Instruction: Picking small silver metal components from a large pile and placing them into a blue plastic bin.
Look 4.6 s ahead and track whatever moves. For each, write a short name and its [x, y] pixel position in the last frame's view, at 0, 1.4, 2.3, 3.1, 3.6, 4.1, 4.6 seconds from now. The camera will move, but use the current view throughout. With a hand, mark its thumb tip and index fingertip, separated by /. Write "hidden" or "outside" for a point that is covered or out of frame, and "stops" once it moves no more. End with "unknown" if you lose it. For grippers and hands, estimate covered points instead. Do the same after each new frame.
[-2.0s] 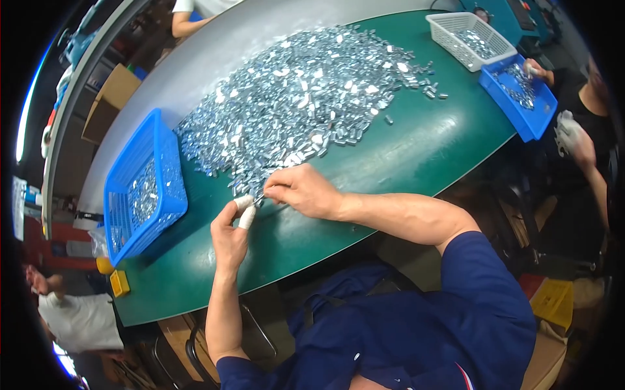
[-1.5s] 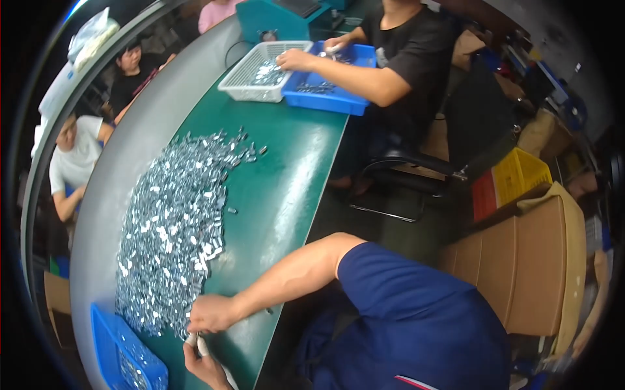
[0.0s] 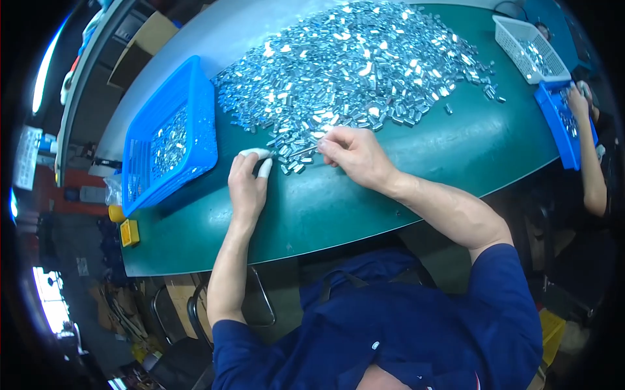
small silver metal component: [272, 154] [305, 164] hidden hidden hidden hidden hidden
left hand: [270, 163]/[267, 155] [305, 171]/[299, 163] [258, 148]/[252, 137] [294, 167]/[287, 158] [305, 164]/[298, 157] [183, 145]/[176, 134] [276, 184]/[275, 173]
right hand: [320, 143]/[322, 154] [311, 154]/[323, 175] [318, 140]/[320, 151] [318, 142]/[319, 149] [315, 148]/[322, 167] [321, 133]/[323, 149] [314, 150]/[317, 159]

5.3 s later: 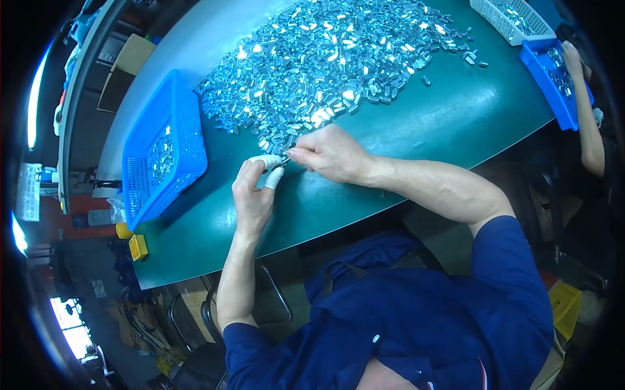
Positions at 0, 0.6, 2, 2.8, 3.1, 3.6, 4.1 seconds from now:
thin metal rod: [286, 159] [283, 143] [278, 165] [283, 154] [286, 156] [292, 161] [298, 175]
small silver metal component: [282, 164] [241, 170] hidden hidden hidden hidden hidden
small silver metal component: hidden hidden [266, 165] [270, 160] [276, 157] [290, 167] [298, 177]
left hand: [281, 171]/[278, 161] [238, 175]/[233, 169] [259, 163]/[262, 158] [266, 162]/[263, 157] [274, 161]/[270, 156] [288, 174]/[287, 164] [297, 184]/[293, 175]
right hand: [291, 152]/[303, 158] [290, 142]/[300, 154] [287, 156]/[298, 166] [292, 142]/[300, 158] [294, 142]/[303, 156] [298, 150]/[306, 157] [298, 170]/[313, 179]

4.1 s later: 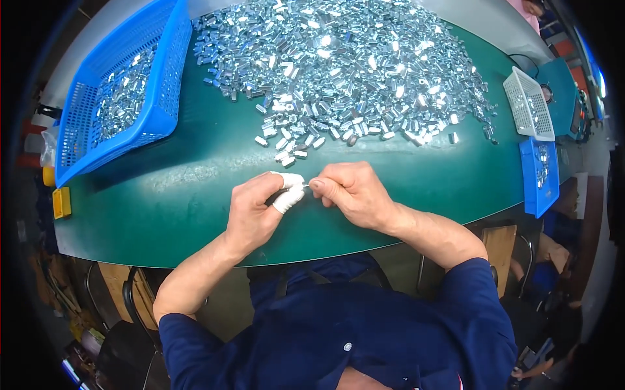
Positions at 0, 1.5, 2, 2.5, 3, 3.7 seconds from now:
thin metal rod: [306, 184] [302, 156] [301, 158] [303, 169] [301, 163] [316, 143]
small silver metal component: hidden [248, 146] [278, 162] [291, 170] [261, 170] hidden
left hand: [299, 193]/[295, 180] [247, 158]/[245, 142] [270, 172]/[272, 160] [292, 180]/[290, 166] [253, 173]/[251, 164] [254, 157]/[251, 142]
right hand: [312, 180]/[318, 193] [329, 151]/[321, 157] [320, 155]/[318, 154] [316, 167]/[318, 173] [319, 154]/[321, 185] [338, 136]/[330, 163]

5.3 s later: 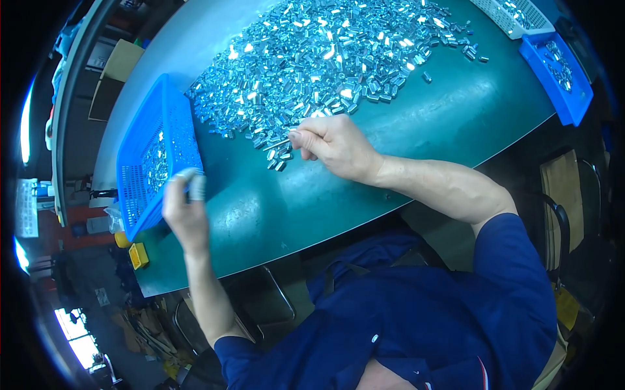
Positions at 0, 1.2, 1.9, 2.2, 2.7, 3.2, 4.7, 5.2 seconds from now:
thin metal rod: [277, 144] [275, 164] [276, 164] [268, 164] [274, 138] [280, 162] stops
small silver metal component: hidden [262, 167] [272, 165] [249, 171] hidden hidden hidden hidden
left hand: [198, 180]/[192, 175] [254, 169]/[252, 156] [277, 168]/[269, 162] [244, 176]/[238, 171] [250, 179]/[242, 168] [268, 177]/[264, 170] [284, 177]/[276, 173] [281, 177]/[274, 171]
right hand: [289, 139]/[297, 153] [285, 156]/[293, 162] [282, 156]/[298, 175] [283, 151]/[296, 168] [288, 132]/[297, 150] [292, 154]/[297, 156] [286, 160]/[300, 165] [290, 163]/[293, 158]

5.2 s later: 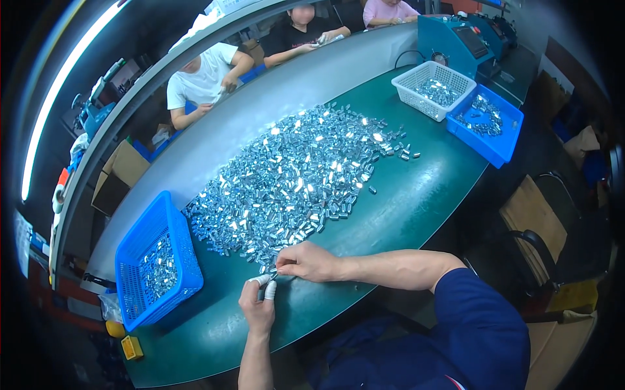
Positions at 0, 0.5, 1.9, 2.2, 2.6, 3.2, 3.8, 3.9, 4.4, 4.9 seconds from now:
thin metal rod: [274, 273] [277, 268] [268, 266] [268, 263] [269, 259] [270, 274] [271, 279] [273, 279] [274, 276] [266, 251]
small silver metal component: [271, 278] [276, 274] [246, 284] hidden hidden hidden hidden hidden hidden hidden
small silver metal component: hidden hidden hidden hidden [268, 281] [253, 284] [264, 285] [267, 284] [273, 278] hidden
left hand: [273, 283]/[267, 279] [276, 281]/[270, 275] [245, 287]/[240, 285] [172, 261]/[164, 250] [264, 285]/[260, 280] [258, 289]/[254, 282] [270, 289]/[263, 280] [270, 290]/[263, 282] [277, 285]/[271, 281] [180, 275]/[174, 271]
right hand: [280, 271]/[282, 268] [279, 264]/[282, 263] [278, 261]/[279, 263] [284, 226]/[285, 232] [279, 250]/[283, 255] [278, 267]/[281, 266] [279, 273]/[282, 269] [279, 273]/[283, 271] [274, 269]/[289, 283] [277, 242]/[283, 254]

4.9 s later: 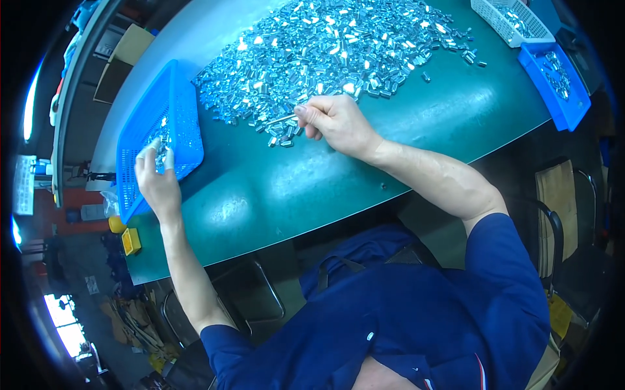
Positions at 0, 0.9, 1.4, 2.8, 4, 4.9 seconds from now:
thin metal rod: [281, 120] [286, 140] [290, 143] [305, 143] [283, 116] [282, 135]
small silver metal component: hidden [279, 146] [286, 146] [299, 147] hidden hidden
left hand: [174, 151]/[168, 146] [279, 154]/[275, 147] [287, 151]/[281, 147] [297, 151]/[291, 147] [183, 146]/[175, 138] [268, 145]/[263, 139]
right hand: [297, 110]/[302, 128] [294, 132]/[304, 143] [291, 134]/[302, 155] [307, 135]/[311, 139] [300, 103]/[304, 121] [295, 119]/[304, 131]

